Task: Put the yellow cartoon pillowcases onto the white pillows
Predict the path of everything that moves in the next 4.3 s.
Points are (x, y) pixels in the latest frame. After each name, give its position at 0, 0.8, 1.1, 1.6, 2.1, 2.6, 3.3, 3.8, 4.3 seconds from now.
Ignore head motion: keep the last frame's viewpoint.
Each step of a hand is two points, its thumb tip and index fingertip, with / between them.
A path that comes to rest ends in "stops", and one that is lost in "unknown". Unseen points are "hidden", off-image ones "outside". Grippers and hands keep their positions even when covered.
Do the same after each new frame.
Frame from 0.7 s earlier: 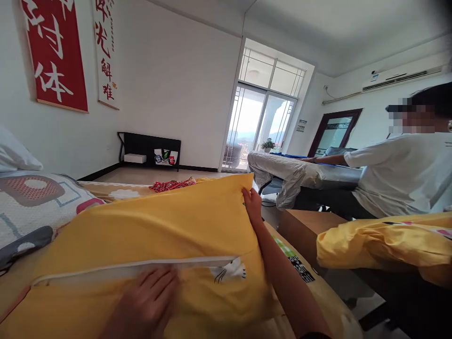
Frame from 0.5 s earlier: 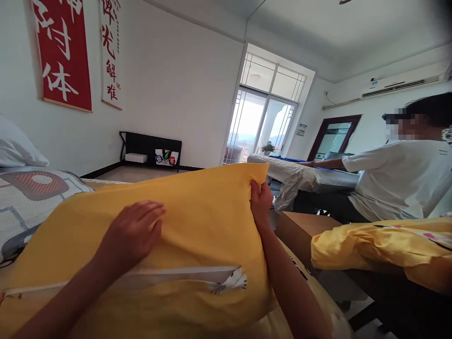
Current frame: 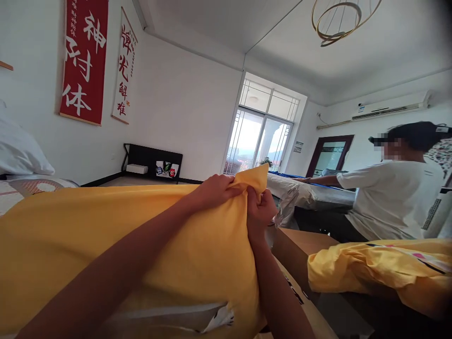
pillow in yellow cartoon pillowcase: (134, 259) (151, 261) (155, 264) (158, 263) (154, 259) (146, 264) (146, 269) (144, 273) (143, 274)
left hand: (243, 189)/(233, 194) (238, 191)/(230, 200) (240, 199)/(230, 205) (202, 209)/(190, 215) (194, 201)/(188, 212) (191, 203)/(181, 211) (188, 207)/(178, 214) (194, 211)/(185, 218) (193, 210)/(184, 217)
right hand: (249, 187)/(251, 198) (254, 221)/(252, 227) (242, 211)/(237, 210) (243, 212)/(245, 215) (235, 213)/(234, 213) (233, 212)/(237, 212) (244, 207)/(245, 212) (244, 214)/(250, 217) (247, 214)/(253, 222)

